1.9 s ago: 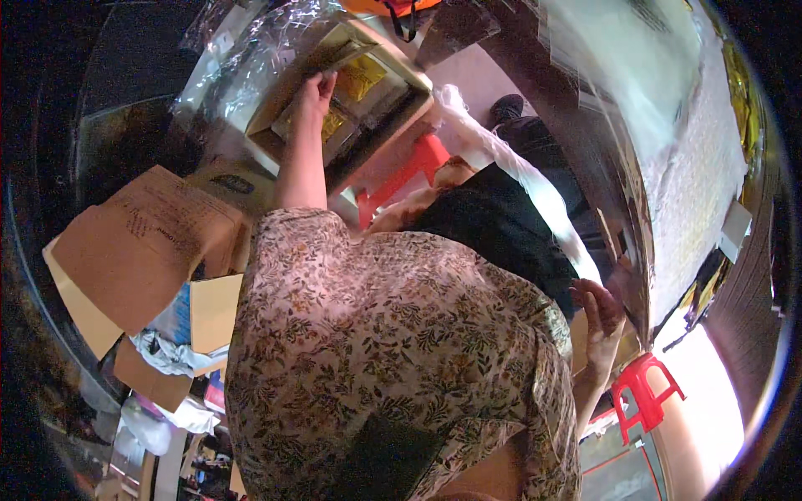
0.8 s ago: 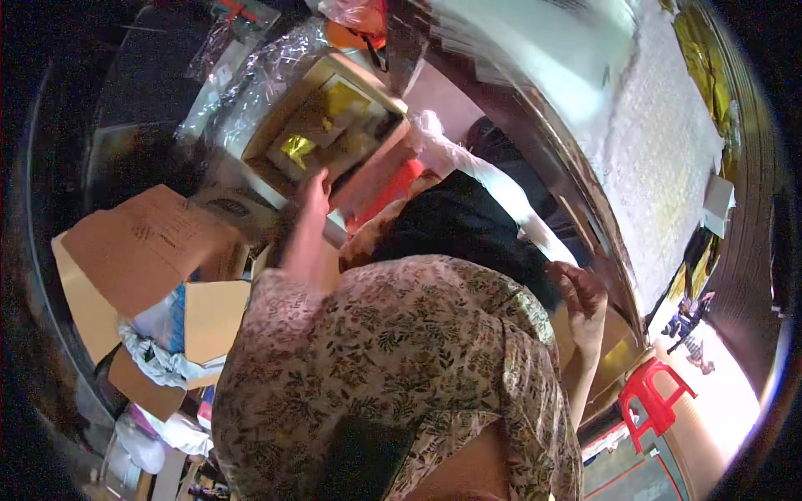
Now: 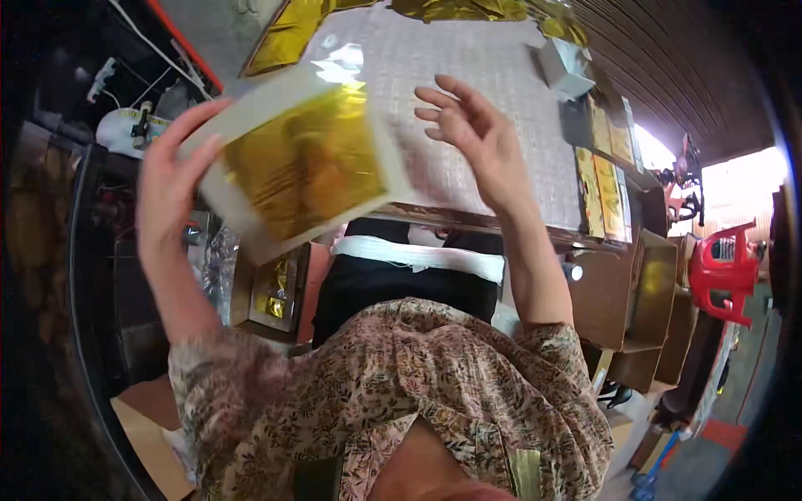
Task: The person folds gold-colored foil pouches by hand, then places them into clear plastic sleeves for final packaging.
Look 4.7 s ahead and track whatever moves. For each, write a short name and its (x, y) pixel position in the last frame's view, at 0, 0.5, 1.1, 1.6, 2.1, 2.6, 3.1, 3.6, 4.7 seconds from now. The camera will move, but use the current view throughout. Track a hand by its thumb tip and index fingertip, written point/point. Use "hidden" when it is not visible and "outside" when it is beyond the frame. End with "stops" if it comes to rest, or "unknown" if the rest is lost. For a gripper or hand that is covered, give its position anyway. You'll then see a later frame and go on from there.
gold foil pouch: (307, 163) (458, 135) (456, 139) (447, 144) (441, 132) (453, 137) (447, 138) (446, 140) (436, 126)
clear plastic sleeve with card backing: (301, 160) (449, 126) (447, 128) (441, 135) (446, 131) (451, 139) (446, 139) (446, 140) (431, 131)
left hand: (209, 142)/(213, 112) (390, 70)/(408, 66) (388, 74)/(398, 71) (394, 70)/(404, 68) (462, 70)/(463, 55) (453, 128)/(451, 88) (468, 133)/(468, 94) (471, 134)/(469, 97) (458, 117)/(470, 93)
right hand: (437, 116)/(437, 85) (520, 115)/(510, 113) (531, 118)/(521, 116) (527, 128)/(518, 129) (486, 90)/(484, 84) (498, 110)/(496, 106) (500, 120)/(499, 113) (506, 121)/(505, 116) (479, 138)/(476, 121)

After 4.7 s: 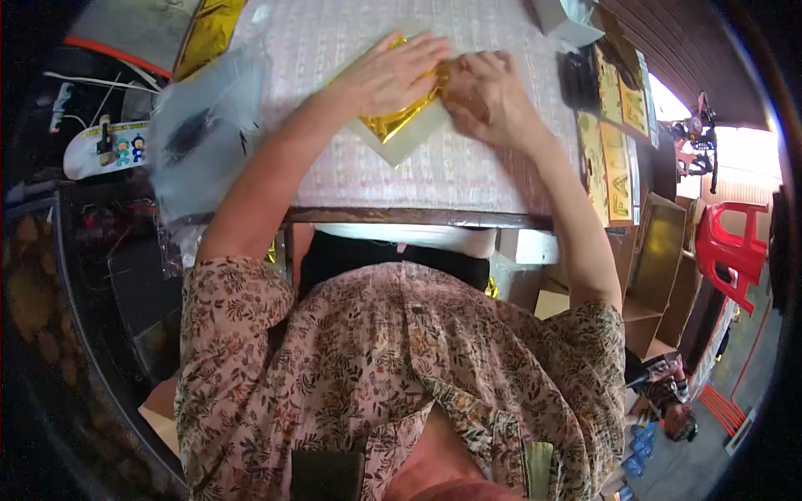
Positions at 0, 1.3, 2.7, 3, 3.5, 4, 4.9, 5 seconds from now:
gold foil pouch: (399, 100) (394, 39) (400, 51) (427, 64) (458, 79) (446, 111) (455, 140) (455, 140)
clear plastic sleeve with card backing: (396, 103) (406, 48) (375, 41) (380, 39) (388, 29) (376, 65) stops
left hand: (432, 78)/(446, 47) (433, 73)/(417, 45) (389, 51)/(370, 15) (386, 54)/(361, 22) (358, 17)/(344, 0) (400, 81)/(394, 61) (400, 121)/(411, 113) (400, 122)/(409, 114)
right hand: (457, 106)/(452, 86) (469, 111)/(450, 95) (419, 53)/(426, 62) (459, 67)/(463, 77) (503, 121)/(506, 104) (495, 124)/(498, 97) (495, 180)/(484, 149) (495, 180)/(485, 147)

